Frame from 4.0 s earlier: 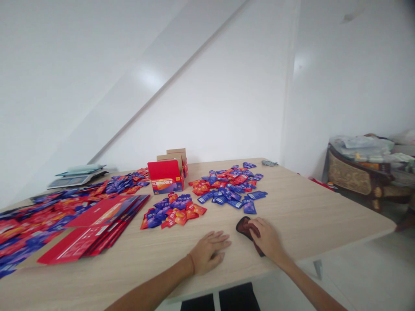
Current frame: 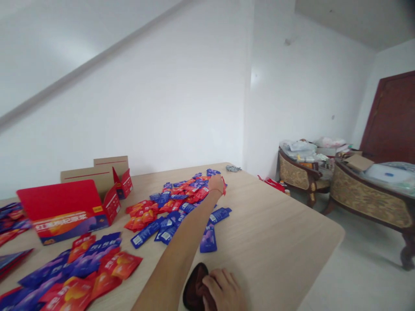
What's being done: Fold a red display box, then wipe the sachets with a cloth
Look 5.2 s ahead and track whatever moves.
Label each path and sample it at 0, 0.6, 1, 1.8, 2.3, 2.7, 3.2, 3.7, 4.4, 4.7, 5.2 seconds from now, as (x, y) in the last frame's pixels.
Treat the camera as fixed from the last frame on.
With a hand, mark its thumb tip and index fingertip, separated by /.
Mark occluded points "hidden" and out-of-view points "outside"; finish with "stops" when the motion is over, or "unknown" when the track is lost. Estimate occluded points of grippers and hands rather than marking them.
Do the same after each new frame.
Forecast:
dark brown folded cloth: (200, 292) (206, 307) (207, 309) (208, 305) outside outside (164, 306) outside outside (168, 298) (198, 298)
red sachet: (224, 186) (171, 262) outside outside outside outside outside outside outside outside outside
left hand: (227, 182)/(223, 179) (172, 231)/(172, 231) (159, 301)/(166, 295) outside outside outside outside outside outside outside outside
right hand: (205, 294)/(204, 285) (214, 299)/(205, 291) (215, 302)/(207, 293) (211, 305)/(204, 296) outside outside (167, 297)/(159, 301) outside outside (167, 289)/(164, 285) (202, 294)/(196, 286)

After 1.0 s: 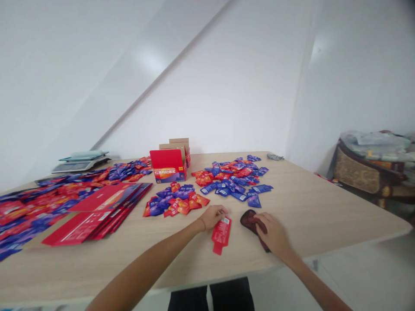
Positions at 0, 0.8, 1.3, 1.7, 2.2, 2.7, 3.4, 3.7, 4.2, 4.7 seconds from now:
dark brown folded cloth: (254, 226) (254, 226) (224, 218) (215, 243) (228, 218) (215, 240) (223, 223) (230, 215) (247, 221) (247, 221)
red sachet: (222, 233) (220, 234) (219, 238) (216, 250) (219, 235) (217, 249) (219, 238) (220, 235) stops
left hand: (224, 216)/(227, 215) (210, 268)/(221, 263) (209, 267)/(221, 267) (209, 265)/(221, 266) (209, 266)/(220, 266) (210, 265)/(221, 266) (210, 265)/(221, 265) (209, 266)/(220, 266) (207, 259)/(217, 253) (222, 256)/(211, 243)
right hand: (259, 224)/(254, 220) (256, 225)/(251, 222) (226, 214)/(221, 214) (217, 240)/(214, 241) (229, 214)/(225, 215) (217, 235)/(211, 235) (224, 223)/(219, 222) (229, 211)/(226, 209) (250, 220)/(245, 216) (249, 220)/(245, 216)

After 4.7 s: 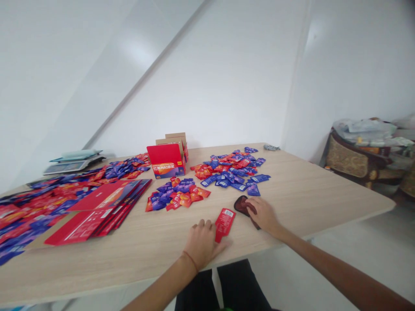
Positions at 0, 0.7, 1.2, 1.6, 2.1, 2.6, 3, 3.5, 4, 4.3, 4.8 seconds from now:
dark brown folded cloth: (247, 209) (247, 209) (247, 210) (247, 210) (240, 205) (215, 225) (223, 205) (212, 226) (220, 212) (224, 204) (269, 210)
red sachet: (224, 223) (222, 212) (219, 221) (218, 221) (217, 222) (215, 233) (216, 222) (215, 235) (217, 224) (217, 220) (220, 220)
left hand: (226, 242)/(214, 231) (218, 222)/(214, 228) (209, 223)/(205, 231) (215, 254)/(221, 244) (213, 255)/(221, 244) (213, 256)/(221, 244) (214, 256)/(220, 243) (214, 255)/(221, 245) (213, 255)/(222, 243) (212, 255)/(221, 242) (214, 251)/(222, 242)
right hand: (249, 207)/(246, 204) (250, 207)/(245, 204) (250, 208)/(246, 204) (246, 210)/(243, 205) (240, 202)/(236, 202) (215, 226)/(212, 227) (223, 205)/(219, 206) (213, 225)/(209, 226) (220, 212)/(216, 212) (223, 203)/(220, 203) (267, 206)/(265, 206)

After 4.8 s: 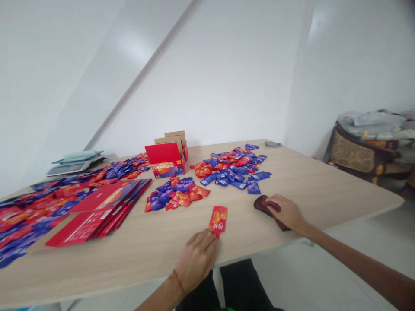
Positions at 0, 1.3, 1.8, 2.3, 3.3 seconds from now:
red sachet: (219, 220) (221, 208) (210, 192) stops
left hand: (212, 253)/(221, 243) (219, 220)/(222, 200) (215, 195)/(215, 190) (219, 179)/(221, 178) (253, 173)/(253, 170)

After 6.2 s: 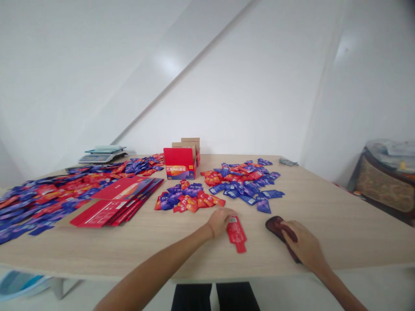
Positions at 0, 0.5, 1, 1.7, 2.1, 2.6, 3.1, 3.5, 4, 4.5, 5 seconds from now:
dark brown folded cloth: (283, 235) (282, 233) (233, 244) (240, 217) (232, 243) (238, 219) (257, 222) (256, 222) (256, 222) (248, 221) (226, 244)
red sachet: (236, 233) (235, 234) (233, 231) (235, 237) (233, 231) (235, 236) (233, 239) (230, 250) (226, 242) (226, 243) (221, 254)
left hand: (233, 221)/(238, 220) (232, 271)/(245, 265) (232, 269)/(246, 268) (232, 270)/(245, 269) (232, 270)/(245, 268) (232, 270)/(246, 268) (233, 273)/(238, 268) (229, 284)/(234, 280) (214, 256)/(218, 253) (214, 270)/(223, 267) (214, 271)/(224, 268)
right hand: (285, 231)/(282, 226) (283, 227)/(279, 226) (235, 242)/(229, 243) (242, 214)/(238, 213) (234, 241)/(229, 240) (236, 218)/(233, 218) (258, 218)/(254, 216) (258, 219)/(254, 216) (258, 220)/(254, 216) (250, 216)/(246, 214) (227, 242)/(224, 241)

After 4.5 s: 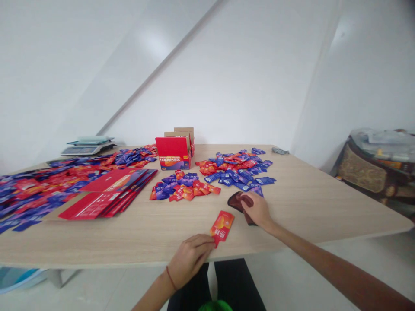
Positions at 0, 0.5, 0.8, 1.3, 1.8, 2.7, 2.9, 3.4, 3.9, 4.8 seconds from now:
dark brown folded cloth: (242, 206) (222, 228) (234, 211) (217, 231) (228, 214) (276, 213) stops
red sachet: (222, 226) (217, 236) (221, 226) (216, 242) (220, 229) (224, 222) (224, 219) (226, 222) (220, 186) hidden
left hand: (211, 251)/(219, 247) (210, 252)/(220, 248) (210, 252)/(219, 248) (210, 251)/(220, 249) (210, 252)/(220, 247) (225, 234)/(220, 214) (222, 230)/(219, 211) (220, 234)/(224, 208) (217, 192)/(222, 179) (239, 183)/(239, 179)
right hand: (244, 201)/(240, 199) (223, 226)/(219, 225) (234, 207)/(230, 209) (219, 230)/(215, 230) (227, 211)/(225, 213) (278, 211)/(273, 208) stops

